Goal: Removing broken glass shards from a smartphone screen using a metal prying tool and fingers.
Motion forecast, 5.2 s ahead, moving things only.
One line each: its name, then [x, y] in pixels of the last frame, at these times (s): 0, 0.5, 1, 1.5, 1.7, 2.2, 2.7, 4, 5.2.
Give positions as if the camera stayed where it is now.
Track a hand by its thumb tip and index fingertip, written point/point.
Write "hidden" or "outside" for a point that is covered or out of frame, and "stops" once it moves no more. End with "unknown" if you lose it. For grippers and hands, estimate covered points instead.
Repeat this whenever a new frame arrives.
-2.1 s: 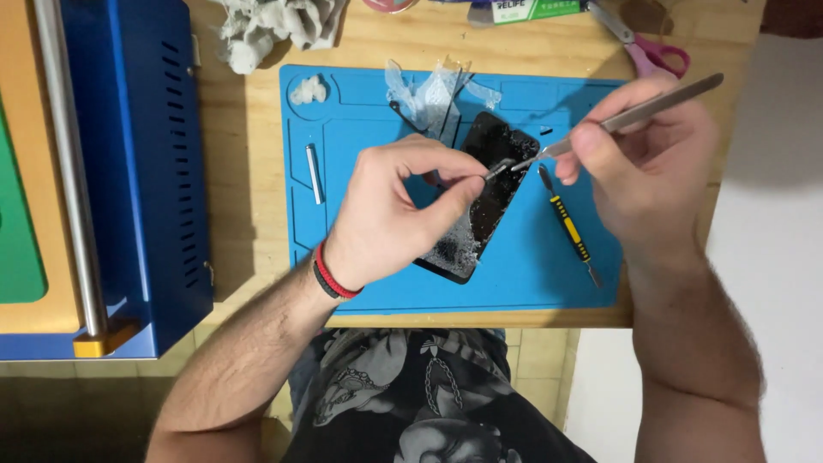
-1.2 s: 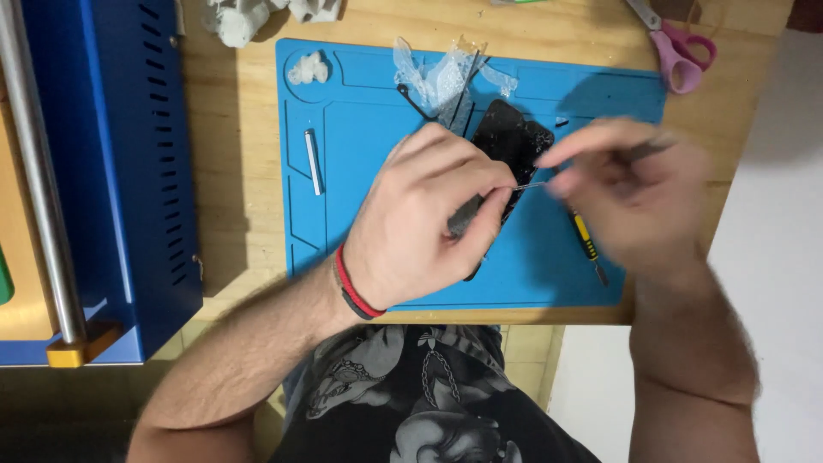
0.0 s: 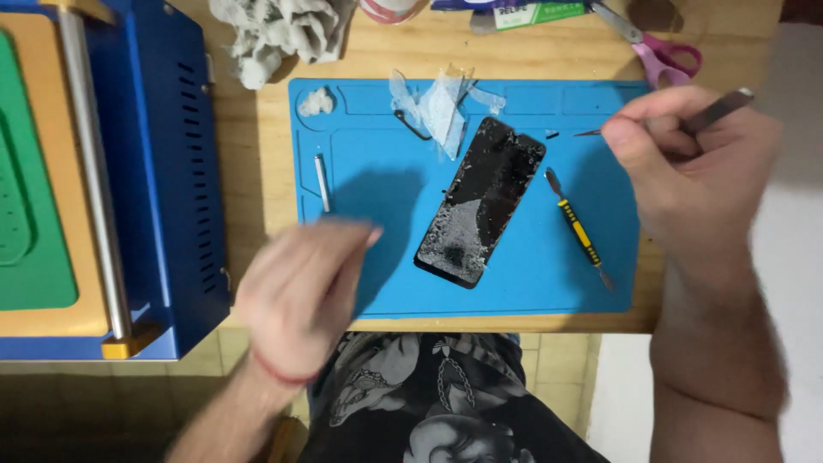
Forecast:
cracked black smartphone screen: [480, 202] [480, 202] [480, 202] [480, 202] [480, 202] [480, 202] [480, 202] [480, 202] [493, 188]
metal scalpel prying tool: [688, 122] [636, 136] [583, 152] [598, 158] [663, 114] [638, 127] [621, 142] [609, 150] [689, 68]
small scalpel blade: [588, 132] [537, 163] [500, 183] [514, 184] [523, 173] [506, 178] [504, 179] [504, 180] hidden
left hand: [374, 243]/[371, 233] [254, 379]/[246, 367] [311, 419]/[331, 389] [509, 189]/[507, 197] [505, 182]/[509, 198] [489, 181]/[493, 197] [487, 180]/[485, 202] [489, 182]/[491, 198] [488, 232]/[451, 179]
right hand: [617, 115]/[623, 124] [566, 149]/[569, 156] [521, 171]/[521, 178] [524, 172]/[526, 175] [621, 115]/[561, 137] [623, 117]/[602, 126] [598, 141]/[577, 145] [579, 148]/[562, 153] [666, 59]/[652, 62]

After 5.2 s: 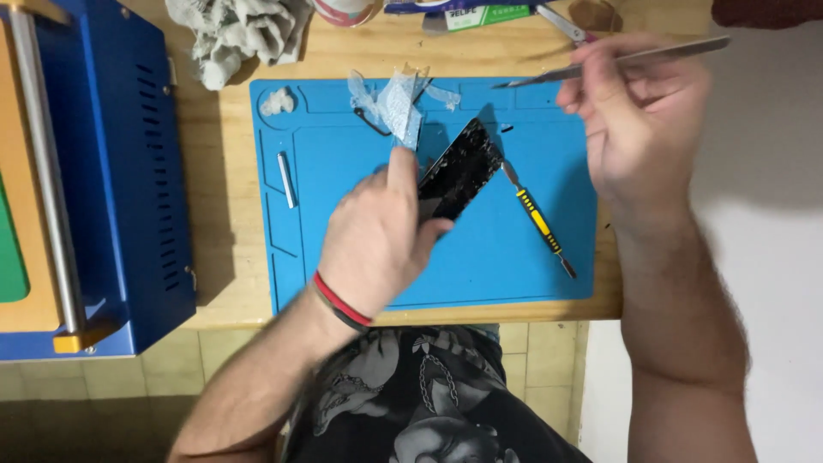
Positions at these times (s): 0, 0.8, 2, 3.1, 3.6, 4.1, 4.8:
cracked black smartphone screen: [450, 184] [401, 137] [391, 165] [403, 147] [406, 154] [402, 155] [388, 150]
metal scalpel prying tool: [613, 63] [528, 124] [503, 141] [520, 130] [513, 136] [511, 137] [505, 141]
left hand: [450, 228]/[410, 176] [355, 95]/[424, 76] [322, 85]/[401, 129] [399, 133]/[421, 126] [374, 114]/[410, 125] [366, 111]/[424, 111] [352, 107]/[413, 101]
right hand: [593, 56]/[582, 60] [506, 129]/[497, 127] [486, 149]/[487, 140] [501, 135]/[508, 130] [496, 141]/[499, 139] [493, 144]/[495, 143] [484, 153]/[489, 146]

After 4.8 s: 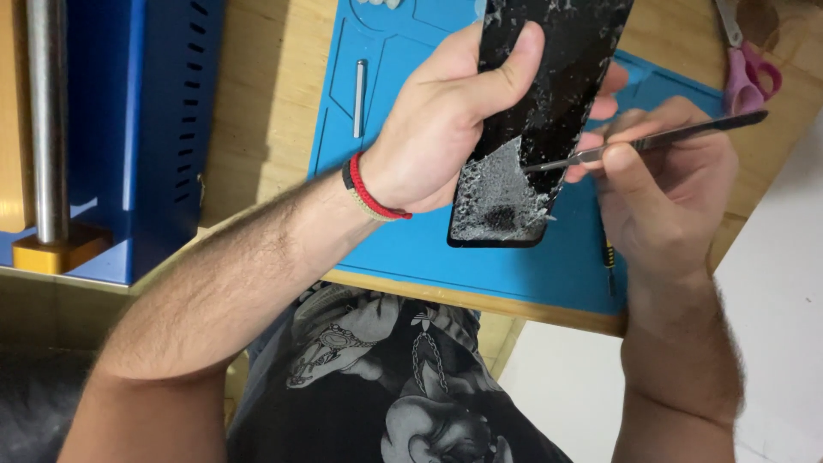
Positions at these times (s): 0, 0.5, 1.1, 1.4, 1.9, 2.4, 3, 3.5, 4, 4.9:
cracked black smartphone screen: [538, 113] [534, 125] [529, 117] [519, 107] [526, 117] [522, 120] [493, 46] [544, 183] [560, 220] [501, 114]
metal scalpel prying tool: [646, 143] [634, 142] [640, 139] [645, 139] [642, 142] [635, 141] [726, 104] [664, 186] [678, 156] [644, 162]
left hand: [537, 43]/[599, 61] [551, 46]/[579, 85] [531, 38]/[558, 65] [514, 17]/[581, 41] [533, 35]/[571, 63] [533, 35]/[575, 75] outside [541, 339]/[589, 99] [581, 230]/[612, 130] [369, 44]/[566, 51]
right hand: [614, 149]/[619, 141] [598, 153]/[600, 149] [630, 136]/[618, 128] [645, 131]/[626, 134] [630, 135]/[622, 137] [625, 137]/[616, 138] [748, 94]/[726, 86] [600, 175]/[591, 160] [603, 167]/[600, 136] [676, 158]/[632, 149]

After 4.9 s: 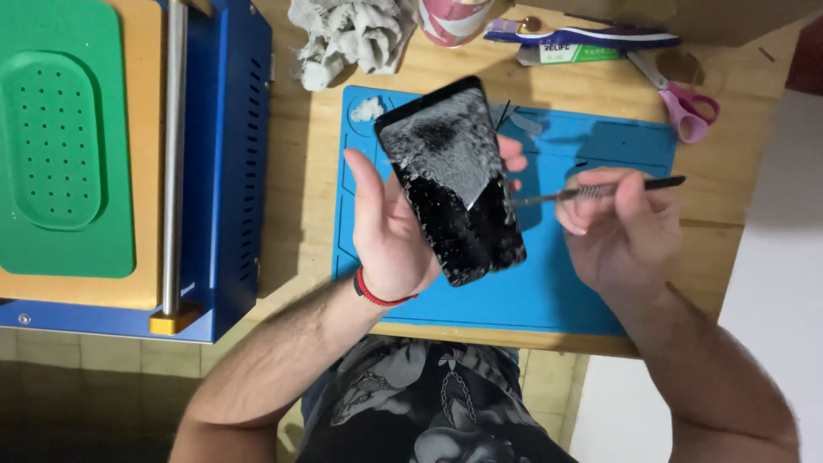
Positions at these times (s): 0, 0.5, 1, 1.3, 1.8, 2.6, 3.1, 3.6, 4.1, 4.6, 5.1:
cracked black smartphone screen: [453, 180] [468, 163] [546, 211] [537, 183] [514, 180] [504, 194] [503, 197] [498, 204] [495, 208] [492, 203] [498, 210]
metal scalpel prying tool: [598, 192] [568, 185] [658, 184] [663, 156] [613, 170] [596, 189] [593, 181] [590, 191] [587, 198] [586, 196] [590, 203]
left hand: [353, 153]/[489, 131] [378, 161]/[457, 97] [494, 201]/[505, 164] [488, 177]/[505, 159] [474, 161]/[492, 146] [474, 163]/[501, 156] [476, 165]/[506, 167] [477, 166]/[502, 172] [477, 168]/[500, 173] [474, 162]/[502, 168] [487, 173]/[510, 184]
right hand: [625, 185]/[585, 184] [566, 187]/[557, 182] [628, 187]/[612, 182] [671, 157]/[669, 143] [612, 155]/[617, 155] [583, 185]/[585, 176] [582, 166]/[579, 174] [585, 168]/[575, 185] [576, 180]/[572, 196] [568, 196]/[579, 189] [572, 199]/[578, 195]

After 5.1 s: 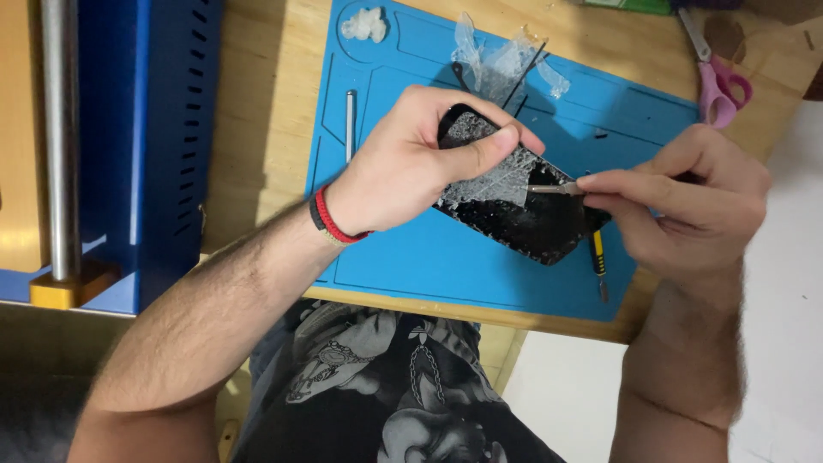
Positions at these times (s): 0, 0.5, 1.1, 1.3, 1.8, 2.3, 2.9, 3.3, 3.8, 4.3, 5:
cracked black smartphone screen: [519, 184] [499, 201] [494, 208] [491, 207] [501, 193] [493, 191] [520, 170] [573, 127] [585, 152] [591, 166] [590, 166]
metal scalpel prying tool: [611, 186] [591, 196] [566, 202] [561, 202] [571, 194] [557, 214] [615, 133] [598, 109] stops
left hand: [517, 137]/[537, 154] [511, 152]/[525, 178] [511, 164]/[519, 184] [508, 160]/[514, 184] [501, 136]/[511, 156] [498, 132]/[509, 152] [491, 126]/[512, 121] [515, 178]/[497, 150] [525, 205]/[511, 186] [544, 221]/[535, 207] [535, 223]/[524, 212]
right hand: [584, 179]/[595, 175] [567, 188]/[568, 194] [551, 186]/[550, 206] [541, 188]/[546, 205] [547, 182]/[562, 200] [555, 182]/[551, 212] [587, 113]/[585, 112] [594, 172]/[599, 154] [543, 180]/[570, 170] [547, 187]/[583, 189] [535, 207]/[573, 198]

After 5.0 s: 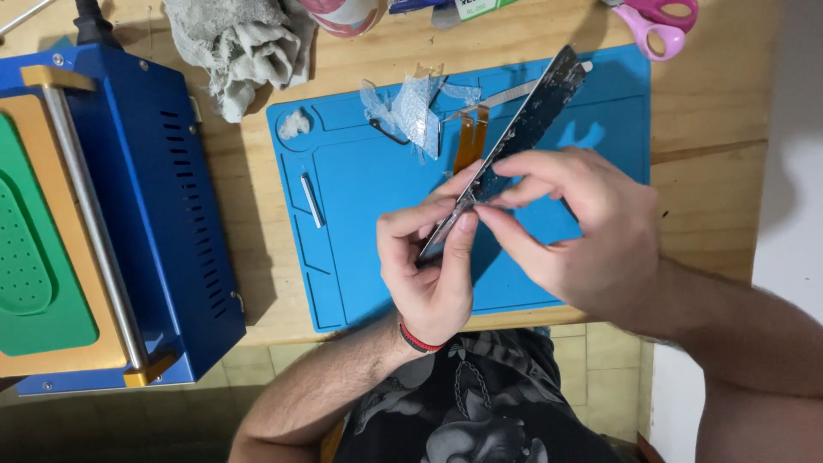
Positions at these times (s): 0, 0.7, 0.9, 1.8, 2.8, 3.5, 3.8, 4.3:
cracked black smartphone screen: [503, 154] [504, 176] [500, 185] [400, 168] [356, 104] [481, 46] [448, 100] [419, 111]
metal scalpel prying tool: [518, 91] [518, 91] [518, 91] hidden [531, 88] [599, 104] [605, 104] [575, 121]
peeled glass shard: hidden [472, 226] [479, 231] [471, 134] [419, 184] hidden hidden hidden
left hand: [468, 223]/[449, 217] [465, 249]/[451, 243] [461, 247]/[449, 238] [361, 235]/[348, 192] [315, 190]/[276, 156] [445, 130]/[414, 118] [450, 142]/[435, 113] [432, 121]/[388, 62]
right hand: [478, 205]/[500, 188] [476, 231]/[476, 234] [479, 234]/[497, 232] [521, 111]/[494, 104] [522, 93]/[524, 77] [533, 152]/[536, 119] [527, 143]/[531, 128] [527, 144]/[512, 135]

